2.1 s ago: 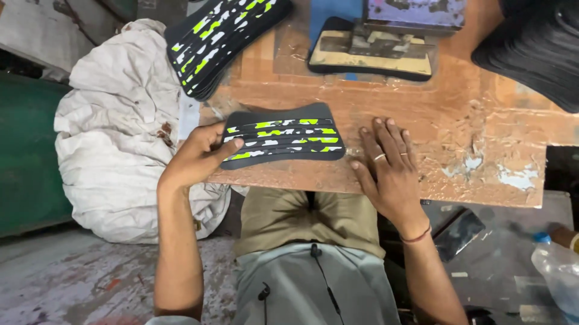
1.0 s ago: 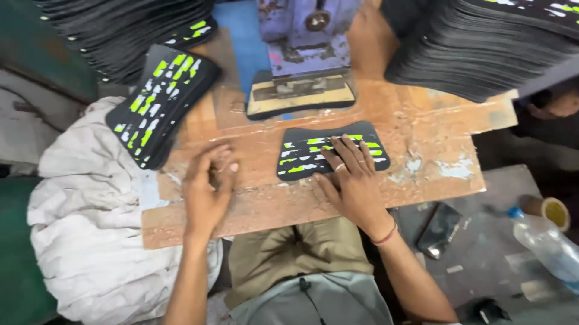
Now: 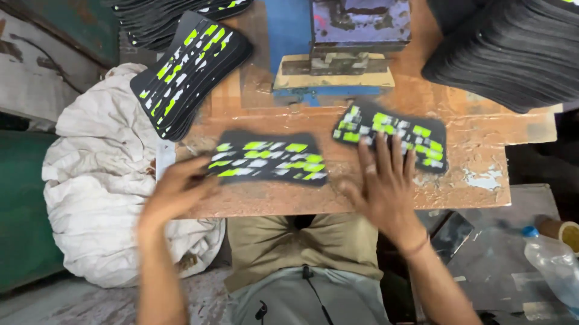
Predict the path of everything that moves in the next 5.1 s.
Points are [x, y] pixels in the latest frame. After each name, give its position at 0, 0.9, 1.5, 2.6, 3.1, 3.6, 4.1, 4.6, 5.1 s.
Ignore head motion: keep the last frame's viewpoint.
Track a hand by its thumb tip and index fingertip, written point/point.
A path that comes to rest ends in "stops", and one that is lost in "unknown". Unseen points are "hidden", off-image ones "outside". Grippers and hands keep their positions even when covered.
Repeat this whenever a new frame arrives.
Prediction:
black pad with neon and white print: [269, 160] [252, 173] [166, 79] [179, 84] stops
black pad with neon and white print: [391, 137] [330, 91] [330, 91] [330, 91] [302, 118] [250, 170] [250, 170] [248, 177] [248, 166]
black pad with neon and white print: hidden hidden hidden [358, 151] [373, 154] [327, 97] [324, 96] [320, 105] [325, 96]
left hand: [223, 173]/[227, 155] [218, 177]/[218, 177] [147, 111]/[135, 96] [275, 106]/[255, 74] [262, 153]/[262, 121] [219, 178]/[221, 178] [222, 177]/[223, 178] [219, 190]/[223, 181] [215, 181]/[216, 177]
right hand: [337, 183]/[358, 140] [325, 186]/[331, 151] [553, 75]/outside [338, 177]/[348, 150] [330, 202]/[346, 160] [286, 143]/[294, 103] [278, 145]/[290, 104] [287, 146]/[293, 114] [339, 176]/[342, 149]

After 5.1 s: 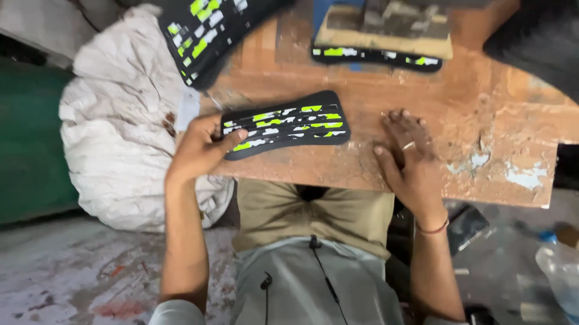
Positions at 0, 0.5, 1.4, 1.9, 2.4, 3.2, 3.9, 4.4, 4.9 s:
black pad with neon and white print: [284, 125] outside [221, 24] stops
black pad with neon and white print: hidden hidden outside outside outside outside outside [397, 122] [392, 125]
left hand: [245, 137]/[245, 132] [201, 29]/outside [249, 69]/[210, 8] unknown
right hand: [378, 149]/[388, 120] [381, 147]/[389, 122] [382, 155]/[391, 135] [387, 149]/[394, 133] [390, 150]/[394, 136] [388, 151]/[395, 135] outside [365, 146]/[382, 117] [363, 150]/[379, 121]

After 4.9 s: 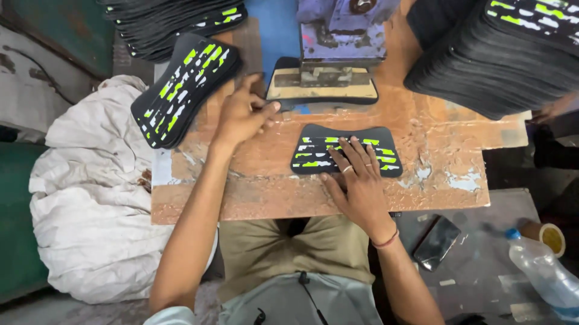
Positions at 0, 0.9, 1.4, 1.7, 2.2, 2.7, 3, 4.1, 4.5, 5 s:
black pad with neon and white print: [322, 90] [243, 163] [241, 161] [238, 161] [177, 85] stops
black pad with neon and white print: [346, 152] [319, 100] [318, 96] [318, 96] [318, 96] [318, 96] [318, 96] [245, 169] [240, 166] [221, 154]
black pad with neon and white print: [536, 18] hidden hidden hidden [490, 78] [345, 155] [342, 157] [321, 103] [318, 93] [318, 93]
left hand: [276, 104]/[259, 76] [212, 175]/[207, 181] [208, 174]/[207, 176] [201, 177]/[192, 186] [154, 114]/[116, 83] [243, 153]/[229, 130] [250, 125]/[230, 97] [210, 179]/[205, 186] [204, 177]/[206, 178] [183, 169]/[167, 187]
right hand: [323, 177]/[332, 150] [278, 144]/[286, 106] [312, 186]/[317, 153] [326, 187]/[333, 155] [508, 99]/[507, 78] [327, 178]/[337, 156] [326, 179]/[335, 158] [277, 145]/[287, 108] [304, 181]/[306, 146] [395, 168]/[398, 138]

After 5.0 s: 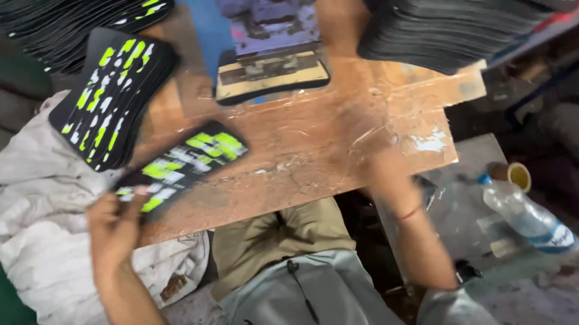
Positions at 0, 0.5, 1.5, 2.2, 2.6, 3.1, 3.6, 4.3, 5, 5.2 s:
black pad with neon and white print: [181, 169] [105, 106] [105, 106] [105, 106] [105, 106] [105, 106] [105, 106] hidden hidden hidden
black pad with neon and white print: [271, 83] [271, 83] [272, 85] [207, 181] [206, 180] [205, 185] [203, 184] [102, 107] stops
black pad with neon and white print: hidden [359, 113] [305, 141] [265, 92] [267, 89] [267, 89] [267, 89] [267, 89] [267, 89] [269, 82]
black pad with neon and white print: hidden hidden hidden hidden hidden hidden hidden [318, 149] [308, 144] [307, 142]
left hand: [143, 194]/[129, 216] [97, 151]/[39, 138] [226, 108]/[212, 81] [174, 195]/[176, 194] [173, 194]/[174, 195] [174, 198]/[175, 191] [170, 200]/[170, 193] [180, 169]/[167, 152] [218, 113]/[192, 89] [225, 103]/[217, 82]
right hand: [359, 148]/[355, 117] [369, 140]/[366, 121] [292, 173]/[294, 148] [235, 147]/[234, 104] [255, 163]/[253, 124] [266, 196]/[261, 161] [286, 197]/[283, 164] [305, 182]/[311, 152] [296, 171]/[302, 143] [295, 174]/[301, 144]

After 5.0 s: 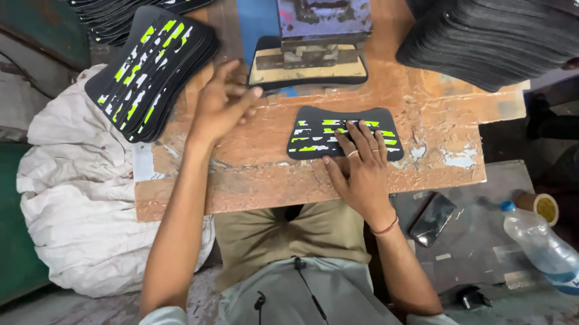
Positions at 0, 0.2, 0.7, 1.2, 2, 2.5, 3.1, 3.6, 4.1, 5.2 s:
black pad with neon and white print: [307, 70] [311, 66] [234, 169] [241, 167] [175, 108] [152, 65] stops
black pad with neon and white print: [345, 135] [345, 132] [346, 92] [302, 86] [321, 77] [321, 77] [321, 77] [316, 65] [230, 165] [236, 165]
black pad with neon and white print: hidden hidden hidden hidden hidden [341, 128] [337, 148] [346, 137] [362, 94] [312, 73]
left hand: [257, 91]/[234, 63] [264, 81]/[258, 59] [193, 182]/[194, 182] [205, 174]/[206, 170] [141, 136]/[130, 122] unknown
right hand: [326, 160]/[337, 133] [324, 163]/[337, 134] [301, 133]/[320, 89] [277, 140]/[284, 100] [478, 85]/[563, 38] [345, 154]/[347, 127] [331, 171]/[342, 146] [329, 164]/[337, 139] [316, 141]/[337, 98] [291, 155]/[295, 114]

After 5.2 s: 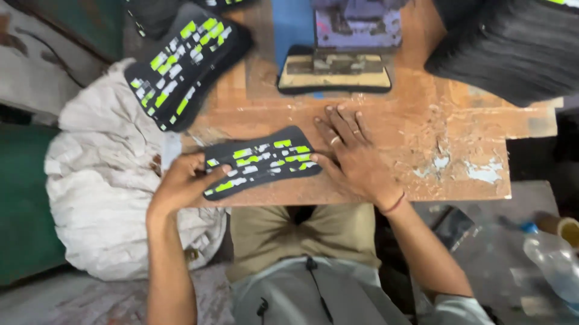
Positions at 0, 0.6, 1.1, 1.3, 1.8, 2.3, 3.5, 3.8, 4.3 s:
black pad with neon and white print: [258, 164] [245, 153] [182, 59] stops
black pad with neon and white print: [334, 77] [334, 77] [334, 77] [334, 77] [334, 77] [340, 70] [257, 166] stops
black pad with neon and white print: hidden hidden hidden hidden hidden [455, 130] [364, 84] [359, 78] [331, 68]
black pad with neon and white print: hidden hidden hidden hidden hidden [462, 137] [449, 142] stops
left hand: [228, 170]/[228, 167] [207, 170]/[200, 171] [156, 96]/[128, 78] [227, 141]/[219, 127] [249, 144]/[241, 123] [291, 87]/[280, 55] [221, 174]/[214, 182] [223, 171]/[215, 180] [220, 173]/[220, 177]
right hand: [313, 159]/[319, 119] [391, 161]/[399, 130] [529, 104]/[546, 81] outside outside [436, 149]/[441, 144] [314, 122]/[332, 80] [298, 108]/[322, 73] [284, 106]/[299, 74]

